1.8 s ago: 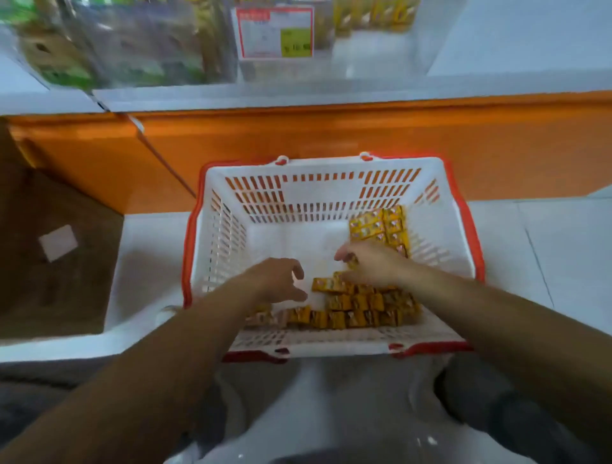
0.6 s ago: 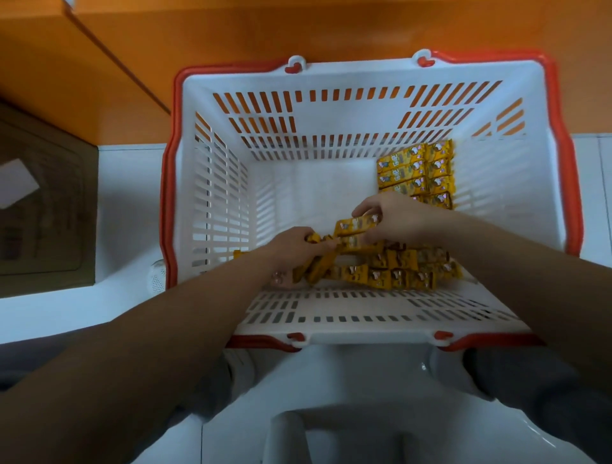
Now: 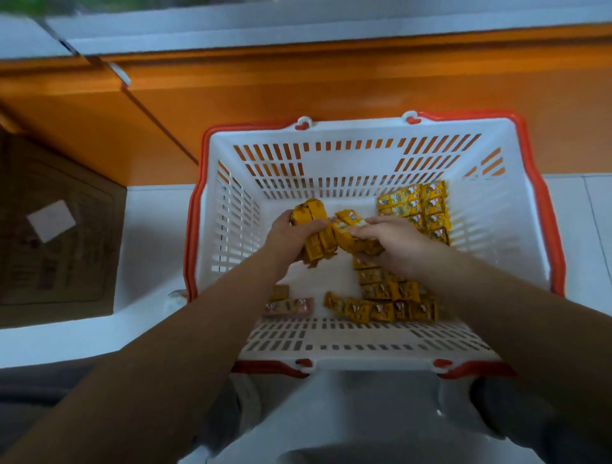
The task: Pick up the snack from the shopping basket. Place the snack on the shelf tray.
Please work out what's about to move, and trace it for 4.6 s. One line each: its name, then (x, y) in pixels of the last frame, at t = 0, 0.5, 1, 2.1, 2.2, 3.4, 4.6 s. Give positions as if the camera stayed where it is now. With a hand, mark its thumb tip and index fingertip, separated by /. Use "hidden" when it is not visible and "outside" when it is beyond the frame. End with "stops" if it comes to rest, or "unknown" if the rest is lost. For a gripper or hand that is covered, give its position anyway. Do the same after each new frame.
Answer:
yellow snack packet: (355, 223) (364, 153) hidden outside outside hidden hidden
yellow snack packet: (346, 238) (339, 173) outside outside outside outside hidden
yellow snack packet: (322, 228) (304, 159) hidden hidden hidden hidden hidden
yellow snack packet: (307, 234) (284, 168) outside outside outside outside outside
left hand: (327, 219)/(309, 213) (318, 140)/(306, 133) outside outside outside unknown
right hand: (346, 232)/(356, 223) (338, 171)/(358, 137) outside outside outside unknown

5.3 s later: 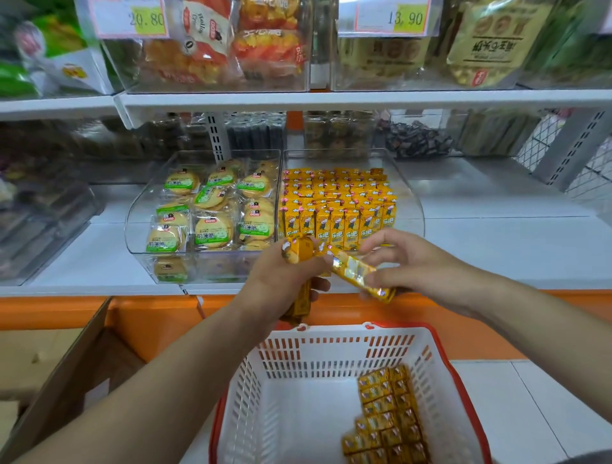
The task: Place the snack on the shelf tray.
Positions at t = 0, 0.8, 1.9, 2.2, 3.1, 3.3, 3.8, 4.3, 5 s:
yellow snack packet: (361, 273) (386, 213) hidden hidden hidden hidden hidden hidden hidden
yellow snack packet: (299, 277) (301, 281) (339, 273) (355, 260) (425, 203) (408, 207) (391, 212) (393, 223) hidden
left hand: (331, 256)/(325, 244) (323, 269)/(314, 250) (361, 270)/(347, 246) (368, 264)/(345, 244) (384, 213)/(382, 198) (390, 228)/(388, 196) (378, 220)/(374, 200) (398, 220)/(389, 183) (396, 229)/(393, 194)
right hand: (362, 280)/(359, 257) (387, 214)/(387, 188) (363, 246)/(352, 232) (376, 255)/(374, 248) (429, 195)/(435, 179) (407, 198)/(406, 184) (392, 203)/(388, 188) (398, 211)/(400, 175) (400, 234)/(403, 222)

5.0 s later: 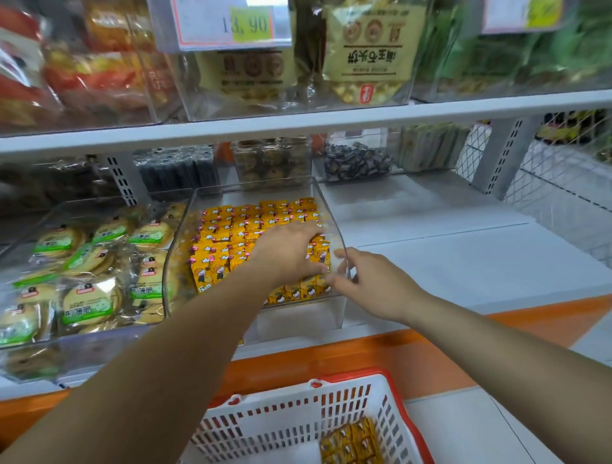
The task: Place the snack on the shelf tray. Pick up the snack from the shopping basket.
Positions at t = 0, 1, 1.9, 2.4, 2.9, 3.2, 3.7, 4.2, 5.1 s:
yellow snack packet: hidden outside outside outside (310, 453) (286, 416) (216, 391) (187, 303) (203, 287)
yellow snack packet: hidden hidden outside outside outside (264, 432) (190, 400) (108, 357) (114, 336)
yellow snack packet: hidden outside outside outside outside outside (127, 422) (29, 360) (46, 336)
left hand: (328, 266)/(322, 226) outside outside outside outside (235, 456)/(239, 416) (189, 399)/(194, 371) (99, 351)/(101, 327) (103, 323)/(98, 296)
right hand: (325, 276)/(331, 260) outside outside outside outside/(300, 456) (261, 462)/(263, 415) (166, 439)/(201, 369) (156, 287)/(187, 252) (197, 300)/(207, 259)

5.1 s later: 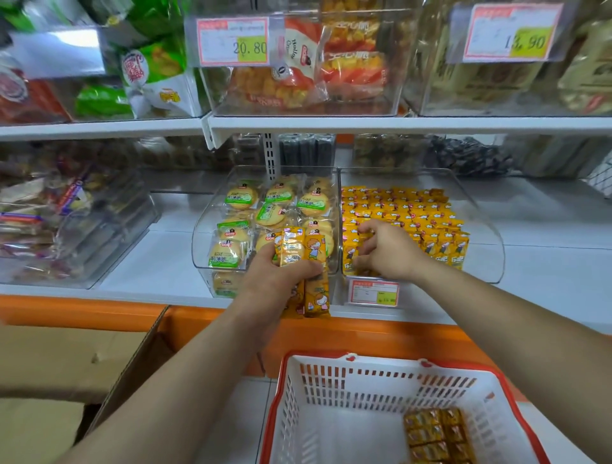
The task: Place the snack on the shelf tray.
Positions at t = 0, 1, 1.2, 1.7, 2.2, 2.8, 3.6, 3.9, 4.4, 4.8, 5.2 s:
yellow snack packet: (317, 276) (401, 241) (375, 248) (367, 257) hidden hidden (368, 256) stops
yellow snack packet: (293, 265) (323, 275) (319, 274) (320, 275) (381, 290) (416, 290) (391, 252) (384, 256) stops
yellow snack packet: hidden hidden hidden hidden hidden (339, 264) (323, 266) (325, 264) (357, 278) (377, 270) (394, 280)
left hand: (322, 264)/(307, 244) (354, 275)/(322, 260) (349, 271)/(319, 257) (349, 271)/(322, 255) (413, 298)/(390, 266) (387, 263)/(374, 262) (347, 272)/(330, 246) (345, 268)/(331, 244) (384, 287)/(366, 260) (403, 281)/(383, 255) (412, 284)/(396, 267)
right hand: (350, 262)/(356, 230) (405, 240)/(417, 214) (375, 247)/(382, 225) (367, 257)/(370, 234) (381, 271)/(382, 256) (419, 289)/(414, 283) (383, 253)/(393, 228) (378, 261)/(383, 235) (409, 260)/(403, 240) (412, 277)/(415, 274) (422, 262)/(417, 243)

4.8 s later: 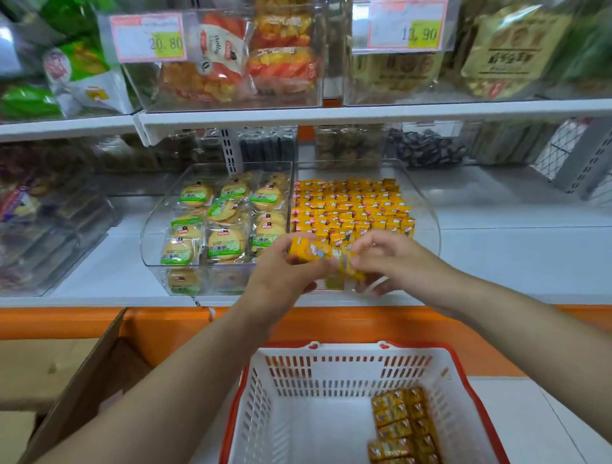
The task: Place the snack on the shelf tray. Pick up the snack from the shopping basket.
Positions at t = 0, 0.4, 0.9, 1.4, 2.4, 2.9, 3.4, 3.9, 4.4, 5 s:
yellow snack packet: (327, 257) (342, 266) (363, 237) (351, 246) stops
yellow snack packet: hidden hidden hidden hidden (387, 404) (384, 401) (378, 405) (382, 402) (388, 398) (428, 406)
pair of yellow snack packets: hidden hidden hidden hidden hidden (391, 441) (387, 440) (384, 439) (372, 438) (325, 357)
left hand: (338, 264)/(322, 241) (346, 266)/(334, 251) (297, 255)/(277, 233) (308, 268)/(286, 254) (351, 440)/(338, 422) (391, 451)/(374, 419) (389, 456)/(362, 424) (378, 439)/(367, 427) (368, 437)/(358, 422) (319, 359)/(313, 336)
right hand: (345, 260)/(349, 257) (352, 245)/(349, 227) (363, 224)/(371, 211) (349, 243)/(356, 226) (400, 406)/(399, 398) (395, 427)/(392, 391) (389, 414)/(393, 401) (394, 403)/(400, 399) (397, 397)/(406, 396) (412, 382)/(413, 355)

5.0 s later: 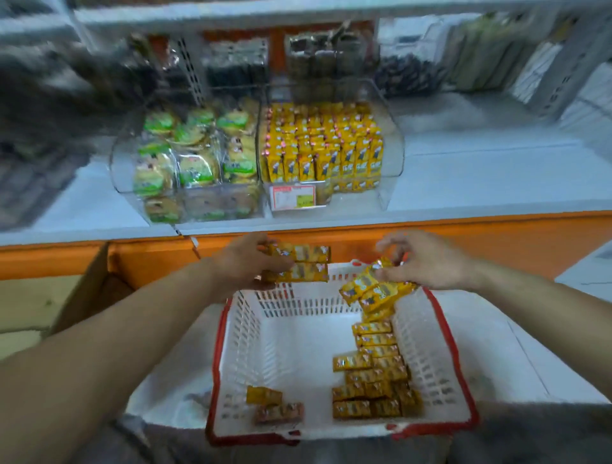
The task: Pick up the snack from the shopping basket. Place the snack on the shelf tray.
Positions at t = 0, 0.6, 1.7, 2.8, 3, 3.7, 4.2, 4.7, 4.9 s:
yellow snack packet: (385, 294) (376, 250) (333, 197) (350, 147) (344, 160) (335, 164) stops
yellow snack packet: (364, 281) (350, 230) (310, 201) (281, 197) (275, 194) (283, 195) (315, 199) (357, 155) (352, 164)
pair of yellow snack packets: (297, 263) (314, 209) (276, 208) (248, 190) (244, 189) (248, 190) (274, 202) (269, 205) (265, 206)
left hand: (292, 264)/(286, 247) (304, 217)/(297, 205) (276, 164)/(279, 192) (281, 176)/(261, 158) (273, 173)/(256, 158) (280, 171)/(264, 163) (305, 182)/(292, 173) (297, 184)/(285, 178) (292, 187)/(282, 182)
right hand: (373, 276)/(374, 256) (374, 219)/(362, 210) (315, 199)/(326, 179) (341, 145)/(355, 119) (338, 165)/(343, 141) (328, 154)/(331, 144) (314, 175)/(307, 156) (361, 150)/(362, 134) (354, 162)/(353, 148)

